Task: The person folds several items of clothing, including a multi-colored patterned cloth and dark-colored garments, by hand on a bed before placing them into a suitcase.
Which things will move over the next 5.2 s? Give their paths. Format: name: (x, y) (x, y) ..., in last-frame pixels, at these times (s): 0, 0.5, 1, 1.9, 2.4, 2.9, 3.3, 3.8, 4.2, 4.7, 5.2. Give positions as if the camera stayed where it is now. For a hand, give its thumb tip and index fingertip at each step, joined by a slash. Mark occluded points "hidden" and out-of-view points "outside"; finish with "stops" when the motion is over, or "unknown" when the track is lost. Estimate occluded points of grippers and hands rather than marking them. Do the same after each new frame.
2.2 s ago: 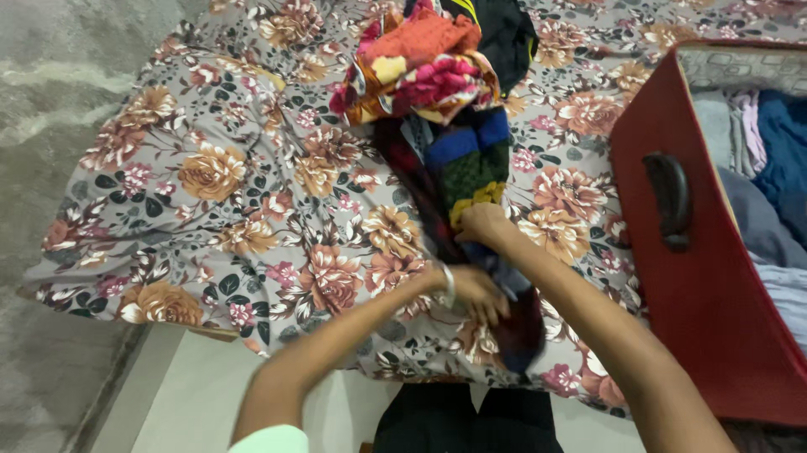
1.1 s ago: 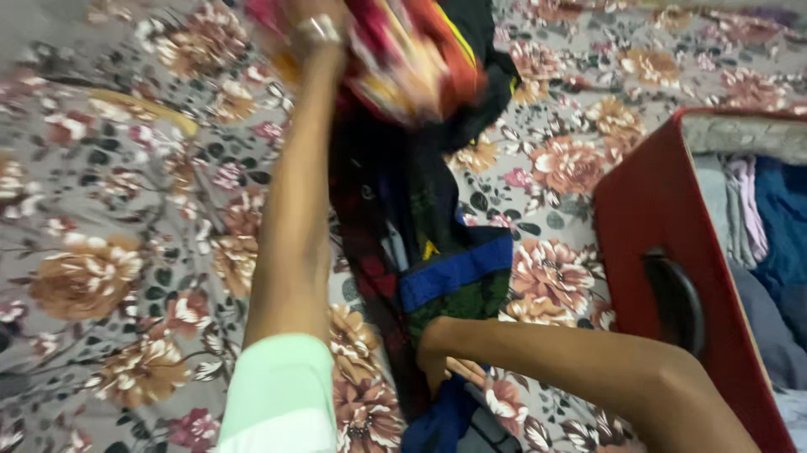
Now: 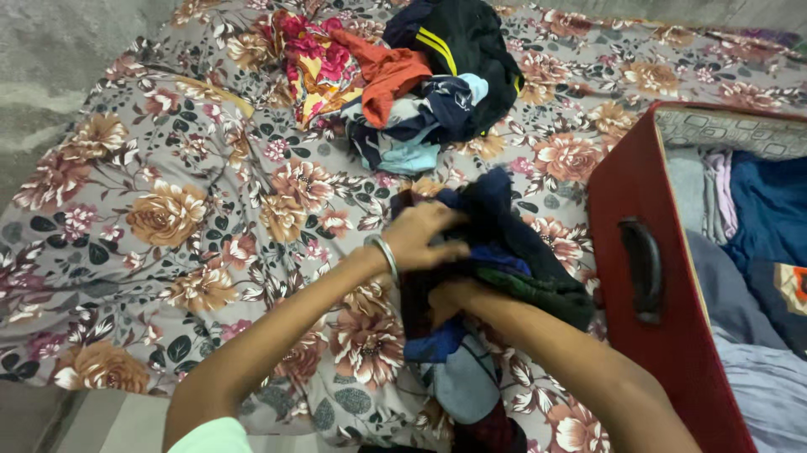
multi-colored striped patterned cloth: (479, 283) (484, 292) (454, 181) (488, 244) (479, 234) (472, 274) (570, 56) (402, 99) (403, 136) (430, 133) (408, 207)
left hand: (462, 255)/(463, 218) (462, 245)/(442, 224) (600, 130)/(600, 75) (435, 312)/(409, 257) (382, 251)/(391, 236) (394, 369)/(393, 320) (320, 42)/(295, 5) (261, 113)/(262, 98) (238, 190)/(229, 171) (205, 199)/(201, 188) (223, 301)/(226, 273)
right hand: (436, 328)/(450, 317) (442, 332)/(448, 318) (453, 215)/(462, 186) (549, 330)/(551, 273) (545, 290)/(554, 282) (560, 376)/(560, 358) (599, 123)/(615, 93) (584, 154)/(591, 141) (543, 231)/(541, 229) (647, 210)/(633, 199) (603, 320)/(613, 312)

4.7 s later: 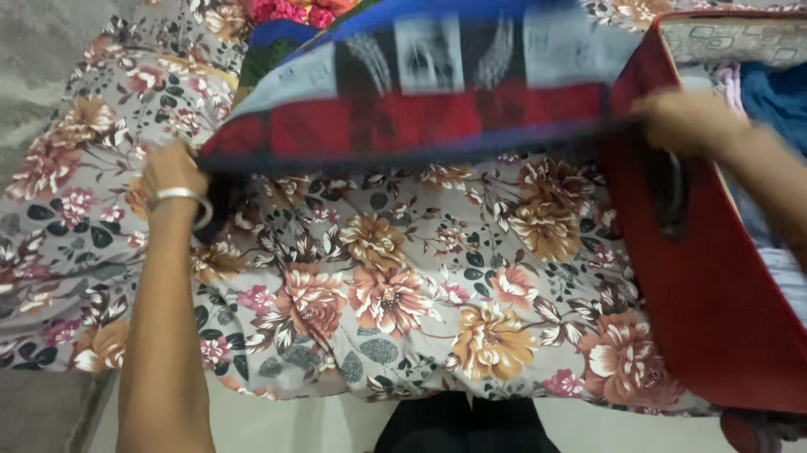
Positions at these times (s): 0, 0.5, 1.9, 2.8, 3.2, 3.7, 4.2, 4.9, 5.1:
multi-colored striped patterned cloth: (422, 69) (408, 156) (407, 179) (380, 189) (392, 185) (378, 175) (390, 158) (383, 189) (381, 189)
left hand: (196, 168)/(190, 157) (229, 274)/(228, 247) (278, 110)/(236, 98) (247, 82)/(221, 81) (244, 90)/(207, 78) (262, 139)/(238, 126) (223, 232)/(174, 210) (226, 244)/(199, 228) (351, 266)/(340, 243)
right hand: (659, 129)/(643, 119) (620, 252)/(629, 244) (547, 121)/(570, 103) (623, 53)/(645, 48) (558, 91)/(578, 69) (547, 157)/(559, 138) (583, 214)/(619, 178) (601, 215)/(617, 204) (590, 190)/(601, 187)

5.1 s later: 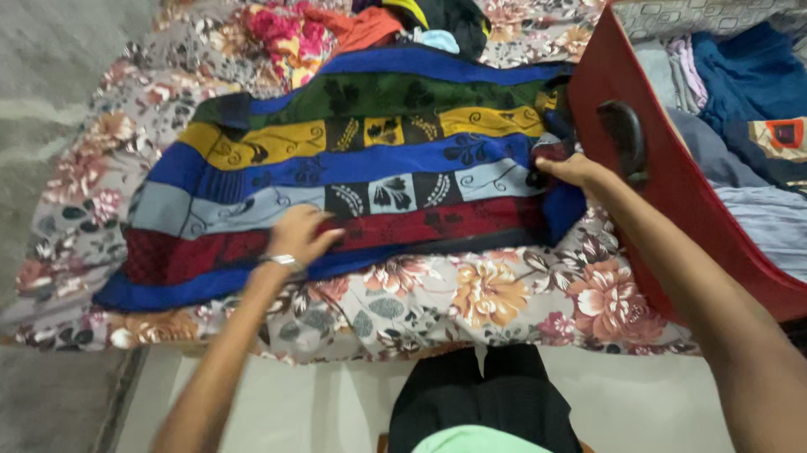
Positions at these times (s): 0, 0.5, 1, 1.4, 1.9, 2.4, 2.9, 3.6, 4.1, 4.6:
multi-colored striped patterned cloth: (359, 172) (357, 181) (363, 176) (365, 175) (358, 179) (348, 173) (350, 180) (354, 190) (350, 188) (344, 184)
left hand: (338, 236)/(327, 219) (503, 280)/(503, 268) (509, 256)/(508, 256) (515, 267)/(513, 255) (512, 220)/(490, 212) (518, 269)/(525, 258) (530, 251)/(522, 219) (514, 282)/(528, 235) (511, 268)/(512, 263) (491, 295)/(485, 290)
right hand: (539, 161)/(550, 159) (576, 203)/(574, 201) (550, 192)/(564, 167) (559, 190)/(565, 185) (507, 179)/(509, 174) (517, 169)/(515, 165) (502, 97)/(531, 73) (513, 96)/(512, 64) (499, 87)/(491, 59) (447, 90)/(438, 55)

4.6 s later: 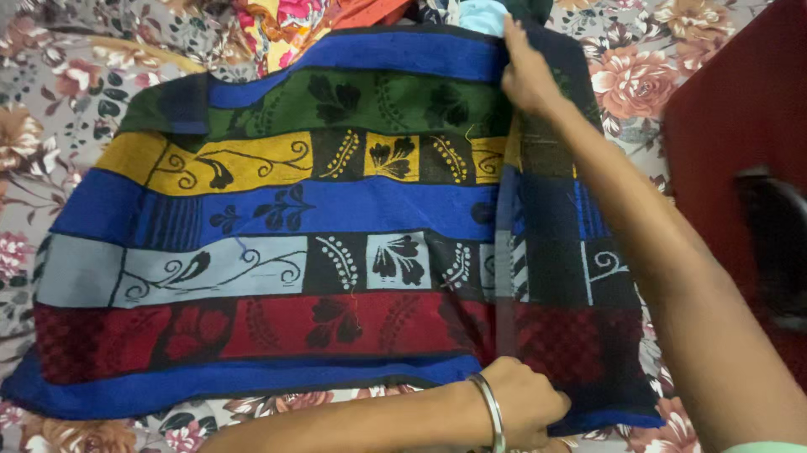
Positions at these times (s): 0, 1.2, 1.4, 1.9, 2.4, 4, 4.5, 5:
multi-colored striped patterned cloth: (353, 220) (342, 224) (353, 204) (363, 207) (306, 187) (307, 212) (424, 191) (422, 197)
left hand: (546, 436)/(536, 416) (529, 218)/(500, 165) (422, 154)/(405, 133) (69, 256)/(45, 260) (77, 301)/(35, 296) (294, 382)/(304, 330) (332, 221)/(290, 183) (328, 228)/(285, 190)
right hand: (514, 68)/(511, 13) (468, 100)/(519, 67) (460, 66)/(516, 22) (258, 89)/(296, 33) (159, 100)/(194, 79) unknown

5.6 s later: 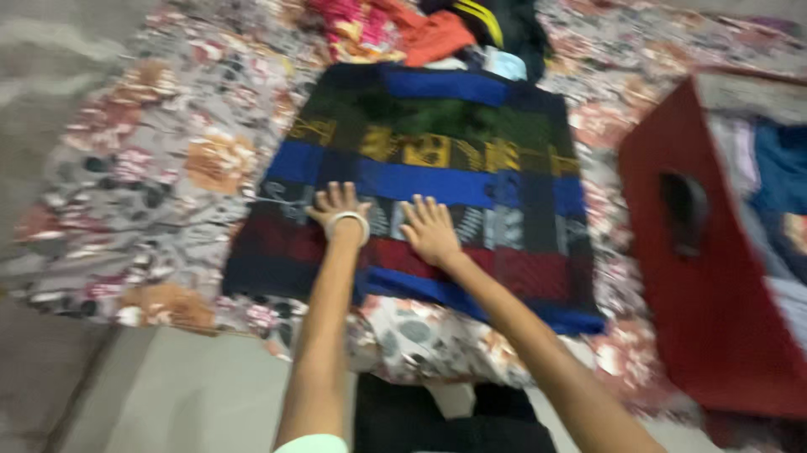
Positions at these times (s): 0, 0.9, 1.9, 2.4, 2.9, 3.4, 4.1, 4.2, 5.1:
left hand: (365, 206)/(345, 185) (405, 249)/(382, 222) (398, 301)/(390, 268) (396, 295)/(385, 274) (372, 288)/(378, 274) (328, 290)/(335, 265) (280, 287)/(286, 260) (276, 292)/(284, 266) (275, 311)/(286, 284)
right hand: (402, 232)/(404, 205) (416, 277)/(421, 249) (426, 310)/(431, 285) (426, 297)/(428, 279) (427, 300)/(428, 286) (473, 323)/(442, 288) (572, 338)/(552, 293) (578, 323)/(563, 300) (582, 345)/(583, 325)

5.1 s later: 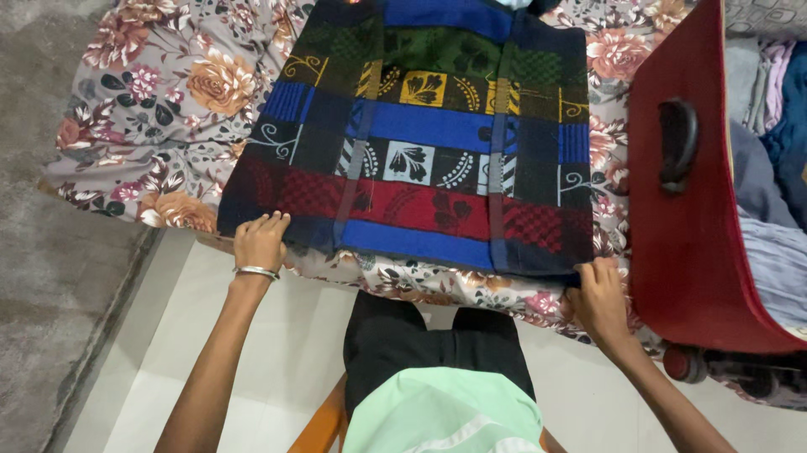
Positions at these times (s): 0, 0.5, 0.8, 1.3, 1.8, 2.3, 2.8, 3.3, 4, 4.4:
left hand: (276, 239)/(286, 214) (267, 238)/(273, 210) (264, 241)/(269, 211) (262, 241)/(270, 213) (266, 242)/(274, 213) (258, 238)/(266, 212) (258, 242)/(265, 215) (258, 242)/(266, 212) (268, 212)/(264, 197) (271, 155)/(247, 136)
right hand: (575, 288)/(578, 269) (584, 294)/(590, 278) (584, 294)/(583, 284) (582, 297)/(584, 284) (582, 297)/(587, 284) (572, 296)/(578, 285) (572, 298)/(578, 288) (575, 297)/(580, 286) (542, 263)/(555, 239) (412, 135)/(415, 91)

